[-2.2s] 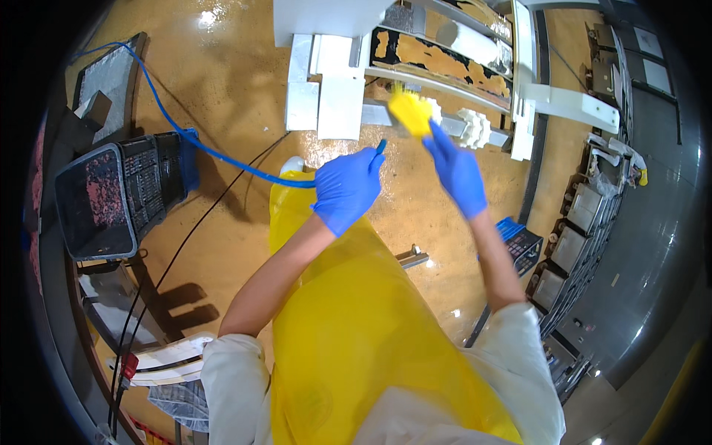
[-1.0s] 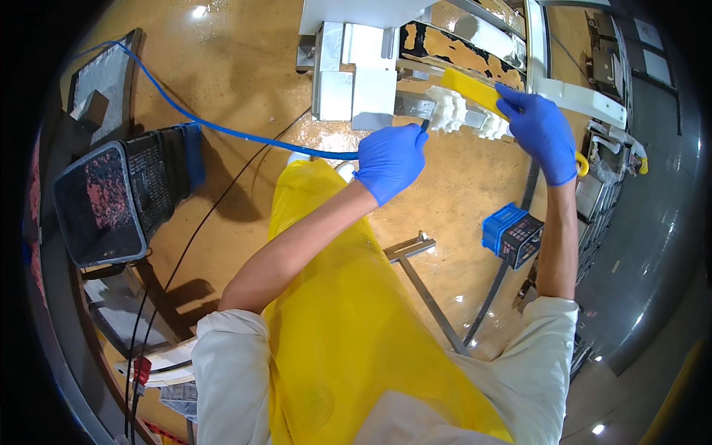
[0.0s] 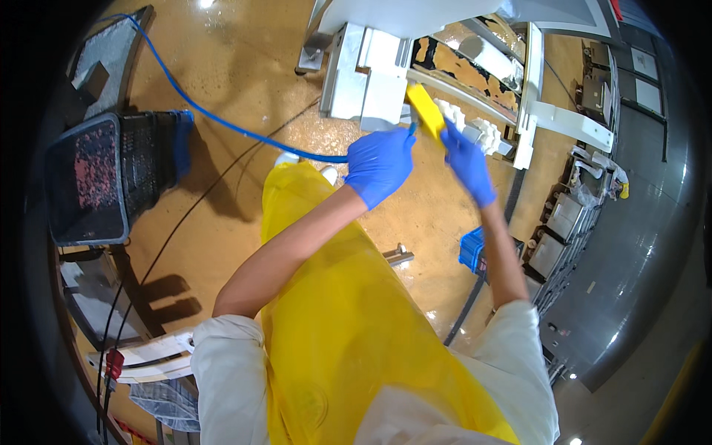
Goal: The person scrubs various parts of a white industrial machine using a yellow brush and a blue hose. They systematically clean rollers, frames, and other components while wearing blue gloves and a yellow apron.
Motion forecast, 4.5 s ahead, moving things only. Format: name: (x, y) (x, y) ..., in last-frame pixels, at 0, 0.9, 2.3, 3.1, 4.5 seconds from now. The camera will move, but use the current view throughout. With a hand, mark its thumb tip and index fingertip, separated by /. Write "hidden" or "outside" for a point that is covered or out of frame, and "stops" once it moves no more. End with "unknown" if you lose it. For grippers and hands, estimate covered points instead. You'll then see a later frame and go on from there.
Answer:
yellow scrub brush: (436, 125) (480, 177) (511, 170) (481, 154) (480, 81)
blue hose: (239, 130) (267, 100) (374, 95) (358, 87) (292, 86)
metal shaft with white sprockets: (465, 130) (465, 130) (465, 130) (465, 130) (439, 122)
left hand: (412, 139)/(402, 145) (421, 142)/(407, 135) (505, 147)/(494, 141) (487, 148)/(472, 141) (422, 148)/(405, 145)
right hand: (451, 135)/(453, 124) (479, 183)/(477, 173) (515, 173)/(512, 169) (481, 169)/(479, 161) (470, 150)/(459, 135)

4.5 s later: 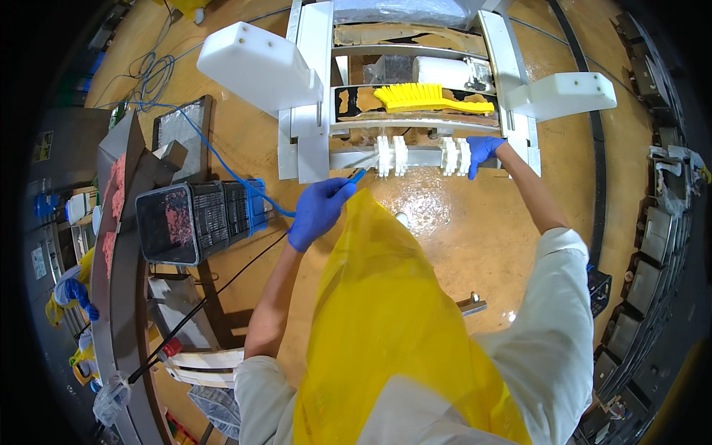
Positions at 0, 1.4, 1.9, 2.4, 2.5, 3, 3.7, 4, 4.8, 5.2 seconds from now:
yellow scrub brush: (432, 101) (432, 101) (430, 94) (422, 175) (402, 149) (406, 190) (388, 202) (375, 217) (436, 210) (454, 208)
blue hose: (231, 174) (245, 169) (239, 176) (226, 178) (230, 174) (225, 169) (218, 191) (220, 197) (244, 177) (245, 177)
left hand: (352, 188)/(350, 189) (353, 193)/(347, 191) (350, 197)/(345, 194) (358, 182)/(357, 182) (367, 178)/(366, 176) (366, 168)/(363, 167) (333, 172)/(332, 174) (340, 184)/(340, 182) (419, 182)/(414, 179) (422, 175)/(418, 170)
right hand: (471, 177)/(460, 164) (459, 162)/(460, 150) (453, 113)/(442, 88) (425, 215)/(435, 189) (410, 190)/(419, 165) (404, 230)/(413, 207) (389, 240)/(382, 208) (384, 253)/(380, 220) (434, 236)/(442, 216) (450, 228)/(465, 211)

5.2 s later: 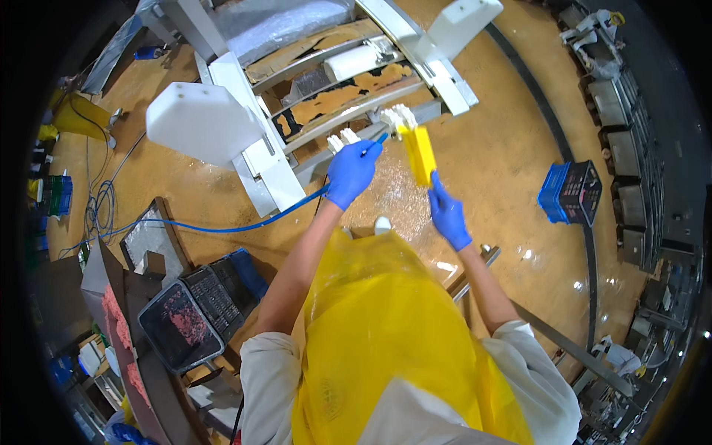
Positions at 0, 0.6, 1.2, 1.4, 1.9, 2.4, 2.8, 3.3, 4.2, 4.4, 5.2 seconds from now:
yellow scrub brush: (423, 165) (400, 140) (396, 142) (417, 168) (411, 160) (388, 173) (369, 139) (405, 150) (414, 178) (415, 157) (423, 120)
blue hose: (228, 230) (267, 187) (358, 166) (394, 139) (392, 144) (383, 157) (377, 160) (260, 217) (226, 227) (230, 228) (233, 231)
left hand: (380, 148)/(375, 148) (399, 139)/(391, 145) (402, 138)/(391, 140) (397, 142)/(384, 146) (395, 148)/(384, 153) (386, 161)/(376, 167) (381, 167)/(369, 168) (384, 147)/(377, 146) (372, 173)/(370, 177) (371, 171)/(371, 179) (369, 158)/(368, 165)
right hand: (429, 184)/(433, 163) (426, 166)/(422, 143) (434, 164)/(430, 142) (448, 182)/(441, 169) (447, 180)/(440, 165) (438, 198)/(430, 177) (421, 173)/(417, 147) (441, 179)/(425, 157) (430, 210)/(416, 184) (428, 197)/(416, 167) (436, 137)/(428, 122)

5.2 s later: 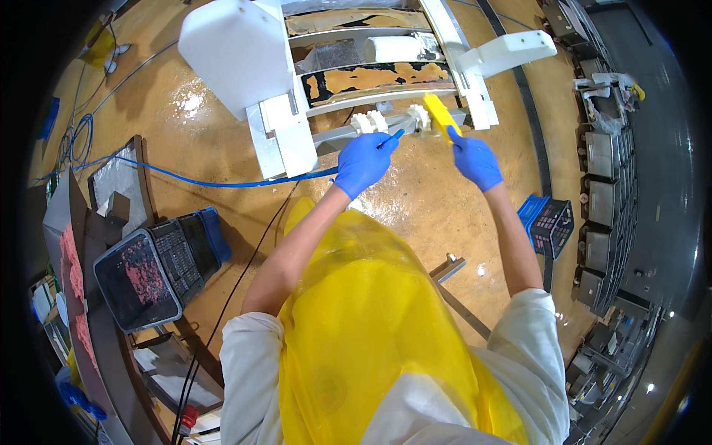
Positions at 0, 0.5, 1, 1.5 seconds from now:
yellow scrub brush: (447, 126) (397, 154) (361, 103) (375, 119)
blue hose: (228, 185) (218, 217) (207, 213) (202, 223)
left hand: (395, 146)/(390, 153) (350, 161)/(349, 165) (361, 153)/(355, 160) (371, 161)/(364, 163)
right hand: (458, 146)/(454, 129) (418, 182)/(411, 158) (386, 127)/(382, 110) (382, 131)/(377, 127)

